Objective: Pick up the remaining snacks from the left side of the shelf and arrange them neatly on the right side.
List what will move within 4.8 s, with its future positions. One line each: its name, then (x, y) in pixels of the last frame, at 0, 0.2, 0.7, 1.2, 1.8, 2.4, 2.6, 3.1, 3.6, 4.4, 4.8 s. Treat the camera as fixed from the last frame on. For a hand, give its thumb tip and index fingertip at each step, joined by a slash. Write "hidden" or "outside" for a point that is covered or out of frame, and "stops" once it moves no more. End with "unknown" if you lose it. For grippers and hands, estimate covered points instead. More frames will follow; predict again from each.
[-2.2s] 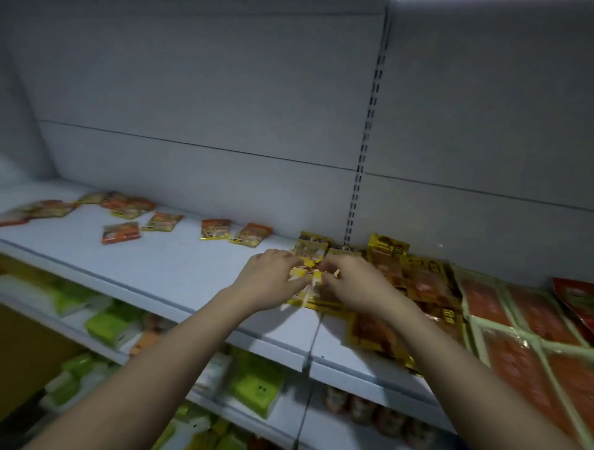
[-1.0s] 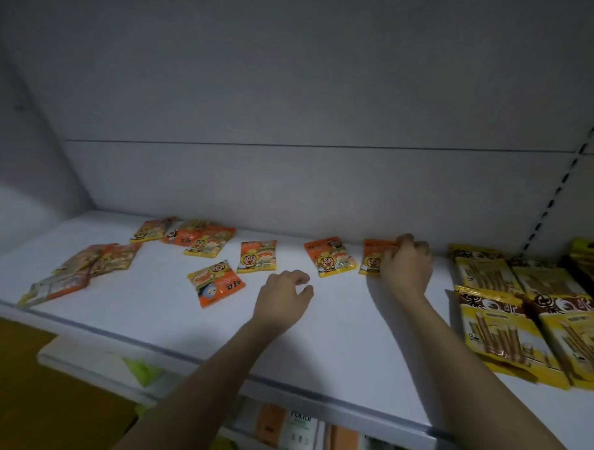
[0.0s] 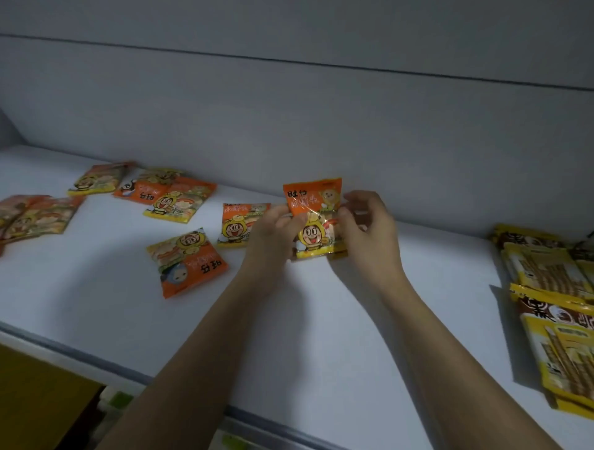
orange snack packet: (315, 218) (298, 211) (295, 211) (260, 191) (106, 217) (225, 286) (275, 303) (323, 294) (363, 194) stops
orange snack packet: (341, 229) (341, 229) (359, 202) (300, 194) (119, 218) (193, 295) (249, 355) (349, 350) (383, 189) (401, 214) (418, 212)
orange snack packet: (187, 263) (187, 263) (187, 263) (187, 263) (182, 268) (260, 333) (343, 339) (386, 318) (420, 207) (439, 227) (460, 244)
left hand: (303, 217)/(307, 219) (287, 212)/(287, 221) (274, 219)/(265, 183) (290, 207)/(275, 178) (121, 223)/(106, 196) (246, 340)/(251, 345) (325, 348)/(325, 353) (383, 332)/(382, 322) (409, 220)/(403, 216) (392, 224)/(392, 215) (373, 199)/(365, 191)
right hand: (342, 209)/(343, 197) (367, 215)/(371, 206) (371, 211)/(380, 203) (341, 215)/(338, 214) (188, 255)/(199, 261) (238, 323)/(218, 304) (370, 350)/(425, 313) (409, 352)/(451, 309) (439, 207)/(455, 190) (429, 219)/(440, 203) (425, 224)/(436, 189)

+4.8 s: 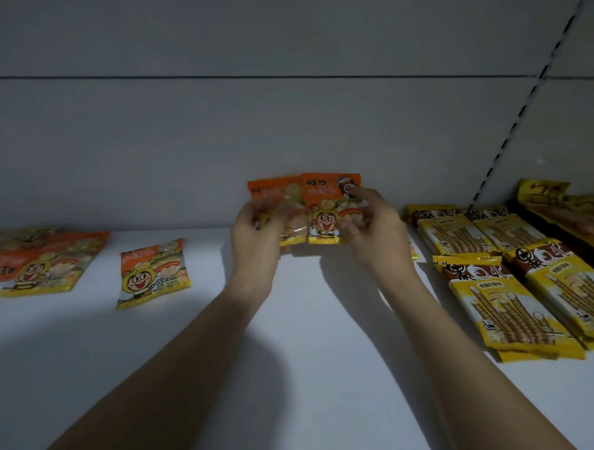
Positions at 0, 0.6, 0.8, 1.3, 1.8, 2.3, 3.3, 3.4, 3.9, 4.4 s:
orange snack packet: (277, 206) (274, 208) (291, 212) (357, 257) (390, 273) (391, 267) (412, 279) stops
orange snack packet: (331, 208) (328, 238) (329, 244) (329, 244) (332, 248) (341, 249) (328, 237) stops
orange snack packet: (153, 272) (153, 272) (153, 272) (153, 272) (153, 272) (153, 272) (131, 267) (130, 259) (156, 229) (66, 232)
orange snack packet: (56, 264) (56, 264) (56, 264) (56, 264) (56, 264) (56, 264) (56, 264) (56, 264) (97, 259) (36, 257)
left hand: (290, 207)/(281, 201) (270, 217)/(271, 200) (280, 223)/(284, 203) (321, 236)/(328, 224) (328, 261)/(336, 239) (325, 256)/(331, 242) outside outside (85, 263)/(73, 244) (21, 221)/(46, 226)
right hand: (347, 221)/(348, 185) (324, 250)/(320, 243) (339, 213)/(335, 196) (379, 256)/(368, 230) (382, 326)/(381, 295) (387, 325)/(384, 292) (145, 268)/(178, 267) (143, 265)/(171, 259) (161, 251)/(172, 254) (71, 265)/(83, 268)

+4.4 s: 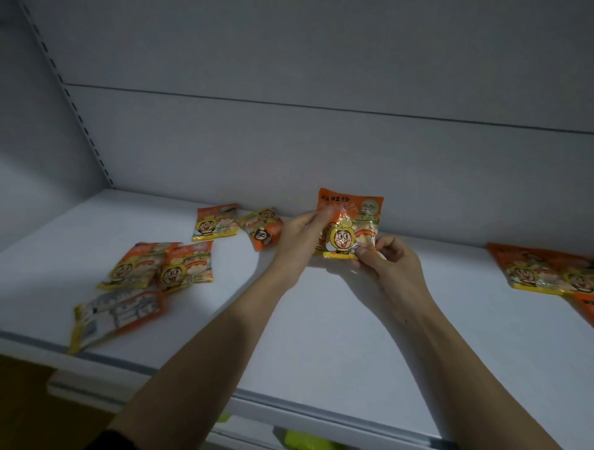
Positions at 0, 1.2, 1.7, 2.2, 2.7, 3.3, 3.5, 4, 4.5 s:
orange snack packet: (349, 224) (168, 199) (363, 224) (468, 263) (510, 292) (525, 296) (538, 306) outside (592, 269)
orange snack packet: (320, 237) (153, 186) (353, 208) (445, 229) (486, 257) (495, 257) (508, 264) (590, 261) (552, 264)
orange snack packet: (116, 315) (213, 227) (373, 263) (507, 281) (544, 298) (539, 309) (538, 311) (553, 327) (553, 327)
left hand: (332, 211)/(339, 217) (177, 214)/(186, 205) (368, 246)/(370, 247) (474, 261)/(474, 265) (511, 281)/(510, 282) (502, 293)/(521, 285) (512, 302)/(526, 295) outside/(576, 266) (552, 288)/(519, 247)
right hand: (358, 249)/(373, 253) (224, 214)/(226, 210) (399, 233)/(395, 240) (540, 264)/(537, 246) (579, 298)/(593, 270) (561, 324)/(535, 303) (561, 328)/(536, 303) outside outside

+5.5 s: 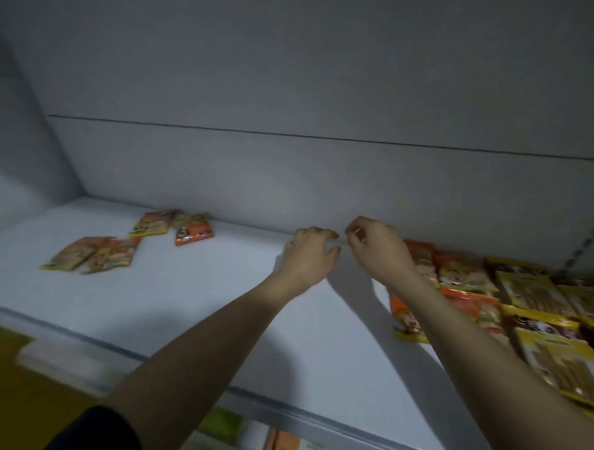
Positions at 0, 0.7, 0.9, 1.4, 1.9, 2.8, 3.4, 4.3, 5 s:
orange snack packet: (192, 228) (192, 228) (192, 228) (192, 228) (183, 223) (165, 214) (147, 224) (146, 218) (342, 297)
orange snack packet: (112, 254) (112, 254) (115, 257) (124, 251) (123, 202) (140, 217) (144, 211) (139, 214) (306, 261)
orange snack packet: (76, 253) (76, 253) (82, 253) (57, 235) (102, 180) hidden hidden hidden hidden
left hand: (335, 245)/(336, 234) (34, 257)/(36, 253) (66, 247)/(59, 249) (45, 236)/(40, 224) (115, 203)/(116, 193) (134, 216)/(137, 212) (133, 209)/(144, 203) (143, 218)/(156, 211) (320, 266)/(323, 259)
right hand: (351, 234)/(347, 234) (122, 238)/(125, 245) (126, 235)/(130, 236) (126, 241)/(126, 226) (128, 194)/(134, 183) (174, 209)/(184, 195) (159, 209)/(152, 198) (142, 205)/(172, 187) (354, 295)/(368, 253)

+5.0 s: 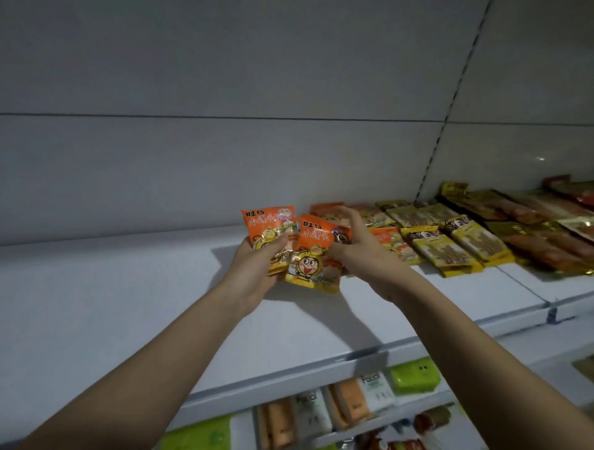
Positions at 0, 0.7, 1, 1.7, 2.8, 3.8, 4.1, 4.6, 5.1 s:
orange snack packet: (318, 253) (355, 236) (368, 238) (352, 244) stops
orange snack packet: hidden (303, 234) (294, 237) (308, 243) (389, 243) stops
orange snack packet: (271, 236) (276, 238) (266, 246) (279, 245) (342, 236) (412, 292) (414, 288) (425, 282) (425, 282)
orange snack packet: hidden hidden hidden (289, 266) (349, 267) (374, 296) (382, 296) (376, 300) (376, 300)
left hand: (291, 234)/(287, 229) (290, 240)/(276, 235) (287, 242)/(256, 246) (293, 243)/(278, 242) (364, 238)/(352, 238) (393, 288)/(354, 236) (407, 289)/(393, 278) (336, 212)/(332, 210) (334, 219)/(324, 222)
right hand: (327, 248)/(327, 210) (374, 237)/(366, 230) (381, 275)/(370, 266) (365, 254)/(359, 254) (406, 224)/(403, 207) (416, 289)/(397, 264) (414, 281)/(398, 262) (384, 200)/(384, 191) (378, 212)/(368, 201)

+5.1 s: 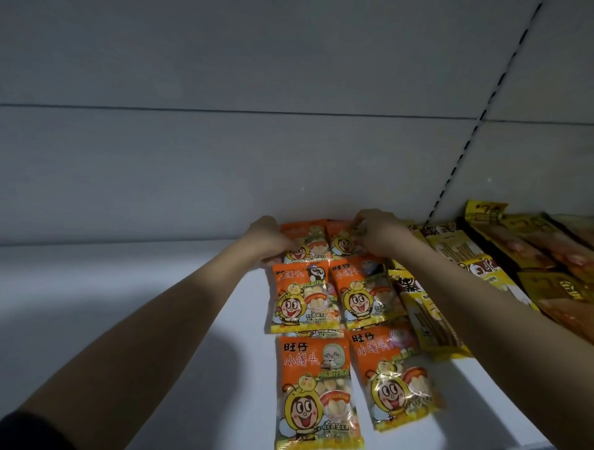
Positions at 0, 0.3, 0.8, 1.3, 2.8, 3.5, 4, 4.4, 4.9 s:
orange snack packet: (303, 296) (303, 296) (313, 299) (314, 297) (326, 311) (322, 305) stops
orange snack packet: (366, 290) (366, 290) (364, 293) (363, 293) (384, 301) (361, 292) (374, 295) stops
orange snack packet: (394, 373) (394, 373) (394, 373) (394, 373) (375, 371) (389, 374) stops
orange snack packet: (316, 392) (316, 392) (316, 392) (316, 392) (340, 396) (334, 400) stops
left hand: (300, 247)/(286, 249) (302, 228)/(282, 230) (322, 301)/(306, 264) (319, 299)/(301, 259) (355, 420)/(350, 372) (326, 333)/(332, 284) (399, 275)/(393, 250) (425, 272)/(409, 259) (494, 359)/(463, 304)
right hand: (364, 239)/(356, 221) (365, 229)/(354, 204) (360, 296)/(342, 261) (359, 295)/(346, 262) (378, 391)/(351, 344) (369, 311)/(351, 277) (461, 251)/(459, 259) (457, 253)/(446, 253) (495, 320)/(470, 296)

